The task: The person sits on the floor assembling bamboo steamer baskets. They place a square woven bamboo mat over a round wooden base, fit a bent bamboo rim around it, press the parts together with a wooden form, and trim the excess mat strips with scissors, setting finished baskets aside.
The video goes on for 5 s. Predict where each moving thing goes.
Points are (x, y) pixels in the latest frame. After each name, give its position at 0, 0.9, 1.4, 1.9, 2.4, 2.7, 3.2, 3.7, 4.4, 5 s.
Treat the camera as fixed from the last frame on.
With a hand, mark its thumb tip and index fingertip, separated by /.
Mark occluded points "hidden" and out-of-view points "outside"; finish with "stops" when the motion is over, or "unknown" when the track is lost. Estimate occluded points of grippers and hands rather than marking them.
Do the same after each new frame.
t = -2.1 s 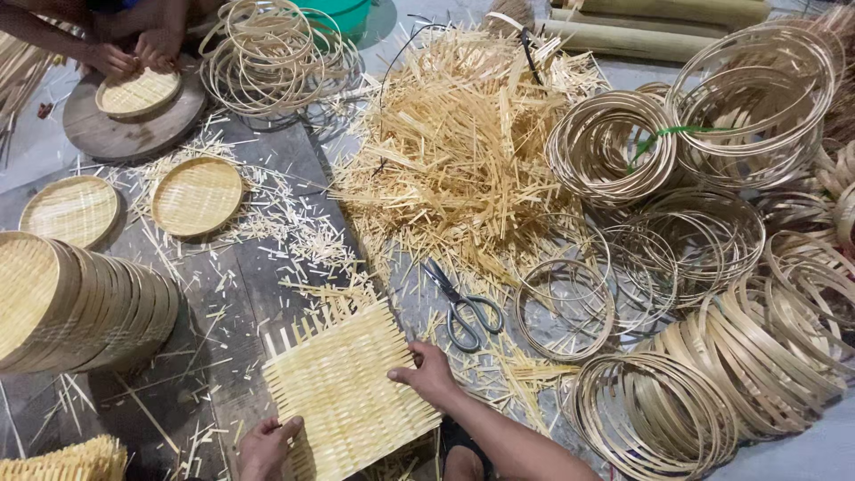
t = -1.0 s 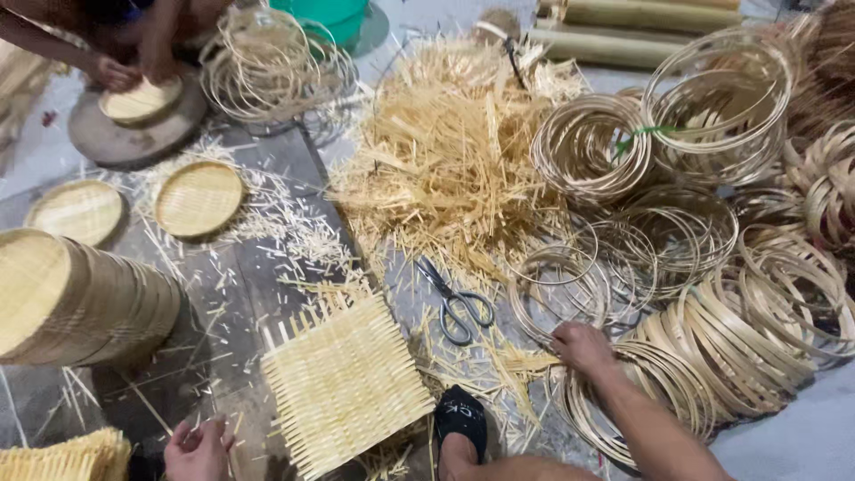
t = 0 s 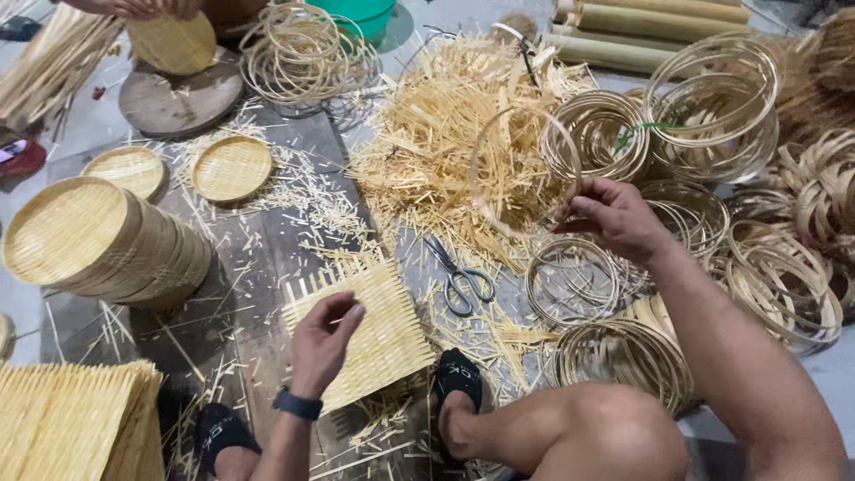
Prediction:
thin bamboo rim hoop: (525, 171) (339, 323) (320, 321) (324, 338) (301, 300) (319, 320) (309, 306) (266, 260) (319, 290) (330, 295)
left hand: (356, 312)/(352, 297) (280, 275)/(291, 296) (265, 312)/(294, 309) (291, 311)/(301, 328) (250, 302)/(265, 312) (281, 294)/(287, 313) (262, 304)/(278, 307) (311, 289)/(307, 284) (295, 312)/(289, 306) (308, 319)/(299, 315)
right hand: (575, 199)/(564, 200) (400, 235)/(395, 260) (385, 231)/(387, 259) (353, 266)/(362, 282) (372, 233)/(365, 257) (381, 241)/(395, 261) (374, 270)/(375, 262) (337, 247)/(332, 251) (372, 277)/(375, 271) (378, 277)/(381, 272)

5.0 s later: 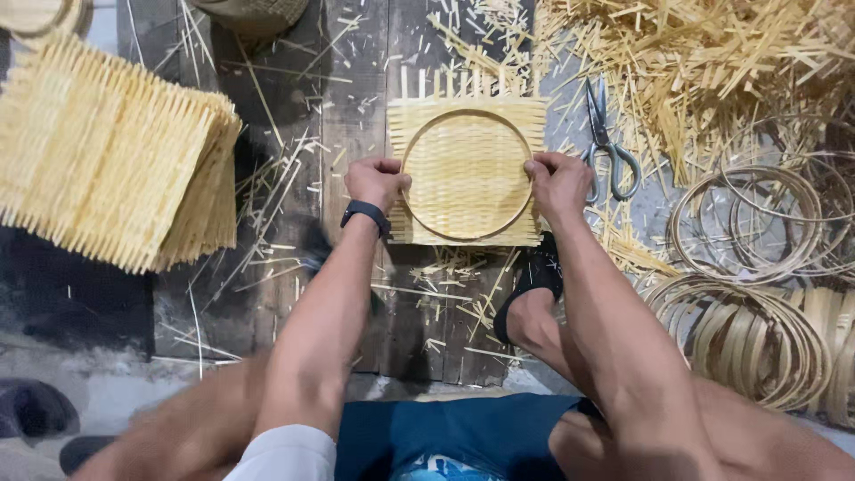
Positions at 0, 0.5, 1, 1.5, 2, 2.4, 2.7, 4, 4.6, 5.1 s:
square woven bamboo mat: (466, 171) (466, 171) (466, 171) (495, 176) (477, 196) (468, 184) (466, 174) (458, 181) stops
thin bamboo rim hoop: (466, 175) (457, 163) (462, 147) (472, 136) (465, 131) (465, 143) (469, 144) (475, 136) stops
dark metal scissors: (604, 146) (604, 146) (604, 146) (604, 146) (604, 146) (604, 146) (604, 146) (588, 189) (543, 170) (523, 162)
left hand: (410, 177)/(400, 164) (402, 163)/(391, 152) (410, 144)/(399, 139) (459, 69)/(461, 67) (459, 60)/(458, 69) (466, 66)/(457, 85) (486, 78)/(469, 66) (489, 181)/(496, 113) (511, 141)/(472, 99) (507, 164)/(491, 110)
right hand: (529, 160)/(534, 154) (519, 147)/(526, 141) (519, 131)/(524, 126) (432, 199)/(430, 154) (477, 65)/(475, 64) (500, 68)/(502, 87) (508, 60)/(504, 83) (577, 174)/(595, 183) (565, 149)/(577, 136) (553, 147)/(580, 133)

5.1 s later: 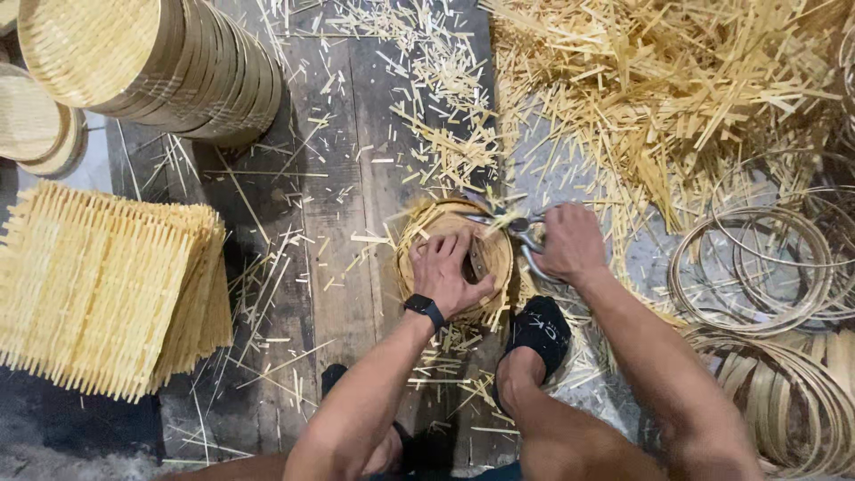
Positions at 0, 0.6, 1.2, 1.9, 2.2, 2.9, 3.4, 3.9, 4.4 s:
dark metal scissors: (518, 228) (527, 226) (513, 221) (522, 219) (521, 228) (519, 223) (509, 221) (523, 225) (556, 222)
left hand: (489, 281)/(466, 227) (472, 276)/(418, 219) (463, 297)/(455, 221) (461, 275)/(441, 216) (443, 277)/(465, 220) (474, 274)/(460, 226) (456, 293)/(477, 247) (471, 283)/(463, 218) (456, 293)/(470, 226)
right hand: (539, 246)/(566, 227) (539, 235)/(550, 220) (544, 231)/(559, 214) (540, 245)/(561, 217) (533, 244)/(563, 226) (531, 242)/(555, 221) (531, 238)/(551, 208) (538, 236)/(556, 223) (546, 228)/(563, 219)

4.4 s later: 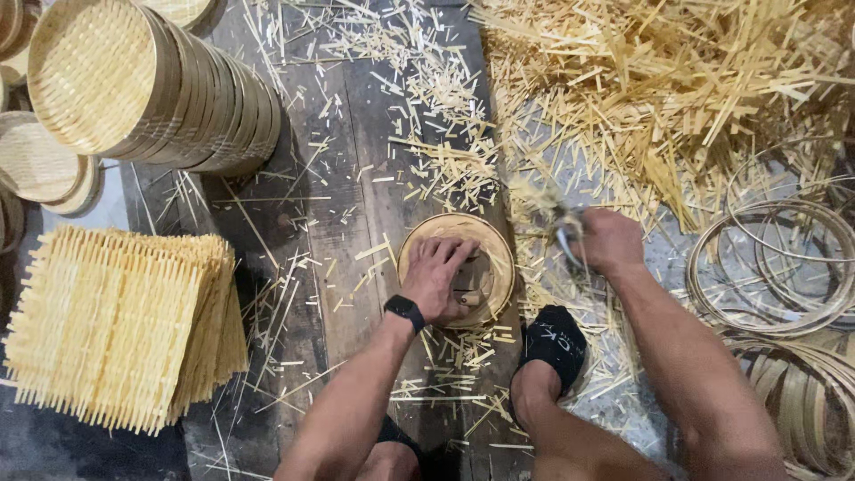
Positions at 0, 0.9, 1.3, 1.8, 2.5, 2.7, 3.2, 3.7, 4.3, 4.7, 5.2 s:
square woven bamboo mat: (456, 270) (470, 284) (459, 288) (456, 269) (453, 262) (442, 254) (453, 260) (435, 266) outside stops
thin bamboo rim hoop: (456, 270) (470, 284) (459, 288) (456, 269) (453, 262) (442, 254) (453, 260) (435, 266) outside stops
round wooden form with block handle: (461, 273) (472, 285) (464, 290) (461, 269) (459, 263) (459, 266) (482, 277) (539, 260) (485, 249) (432, 237) (432, 238)
dark metal scissors: (566, 230) (617, 212) stops
square woven bamboo mat: (110, 329) (110, 329) (110, 329) (110, 329) (110, 329) (110, 329) (110, 329) (110, 329) (110, 329) (70, 321) (22, 321)
left hand: (467, 312)/(476, 243) (475, 219)/(465, 215) (419, 271)/(413, 265) (434, 302)/(438, 291) (439, 304)/(430, 288) (422, 298)/(413, 269) (439, 257)/(437, 247) (397, 289)/(406, 285) (439, 235)/(441, 229) (194, 287)/(112, 271) (198, 306)/(170, 278)
right hand: (556, 238)/(573, 228) (507, 257)/(516, 258) (514, 282)/(519, 282) (508, 298)/(505, 300) (498, 295)/(494, 291) (508, 291)/(519, 263) (471, 303)/(522, 262) (573, 283)/(564, 250) (547, 245)/(517, 233) (498, 259)/(492, 265) (527, 241)/(508, 249)

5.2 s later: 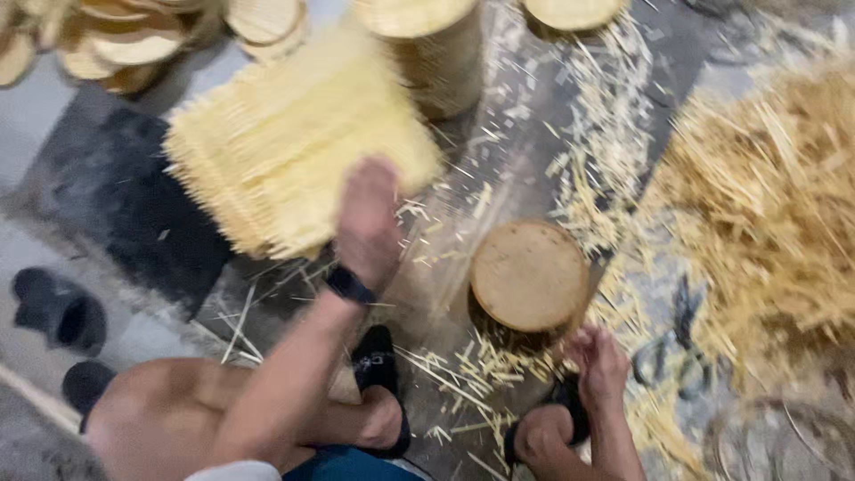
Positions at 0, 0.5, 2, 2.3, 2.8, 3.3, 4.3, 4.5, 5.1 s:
square woven bamboo mat: (314, 140) (536, 281) (530, 292) stops
thin bamboo rim hoop: outside outside (588, 479) (540, 467) (554, 317) (540, 341) (524, 288) (518, 287) (503, 291)
left hand: (382, 207)/(388, 177) (492, 257)/(461, 222) (627, 350)/(621, 420) (539, 307)/(512, 375) (503, 243)/(493, 273) (519, 261)/(509, 281) (484, 257)/(482, 245) (479, 258)/(476, 247) (469, 264)/(465, 255)
right hand: (610, 326)/(585, 323) (576, 312)/(583, 306) (644, 447)/(660, 445) (542, 397)/(549, 392) (707, 345)/(665, 357) (648, 320)/(618, 338) (587, 305)/(596, 297) (584, 303)/(591, 297) (574, 312)/(578, 306)

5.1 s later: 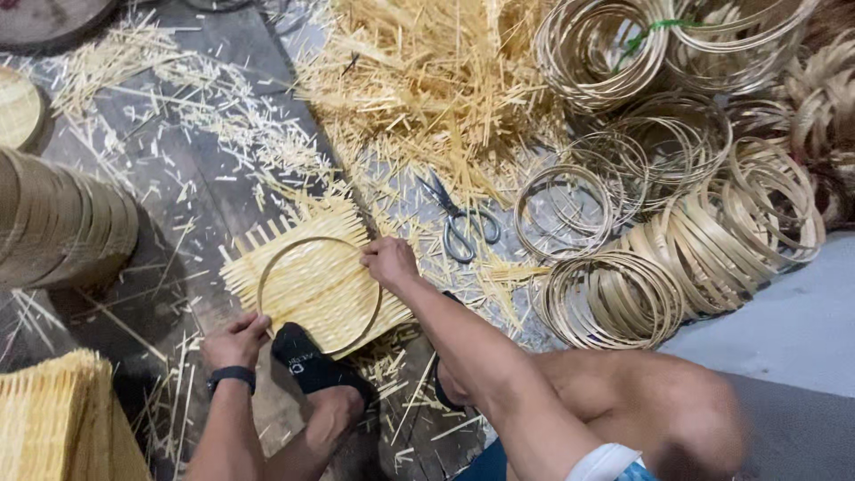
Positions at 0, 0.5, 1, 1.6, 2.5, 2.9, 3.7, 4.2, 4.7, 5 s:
round wooden form with block handle: hidden hidden hidden hidden hidden hidden hidden (337, 273) (334, 293) (330, 279)
square woven bamboo mat: (315, 283) (315, 283) (321, 275) (323, 291) (322, 292) (324, 291) (320, 287) (328, 258) (335, 289) (323, 279)
thin bamboo rim hoop: (318, 297) (317, 300) (325, 292) (324, 293) (322, 293) (325, 293) (321, 289) (329, 260) (336, 290) (324, 280)
left hand: (266, 311)/(259, 308) (267, 315)/(260, 311) (282, 249)/(283, 238) (284, 239)/(287, 240) (289, 233)/(287, 253) (289, 235)/(285, 254) (265, 244)/(278, 262) (323, 287)/(291, 277) (355, 311)/(289, 290) (359, 282)/(294, 267)
right hand: (361, 259)/(361, 251) (366, 258)/(364, 247) (316, 360)/(297, 315) (298, 229)/(301, 230) (319, 227)/(334, 246) (311, 221)/(333, 251) (286, 222)/(310, 238) (458, 188)/(473, 190) (453, 231)/(475, 203) (456, 252)/(458, 242)

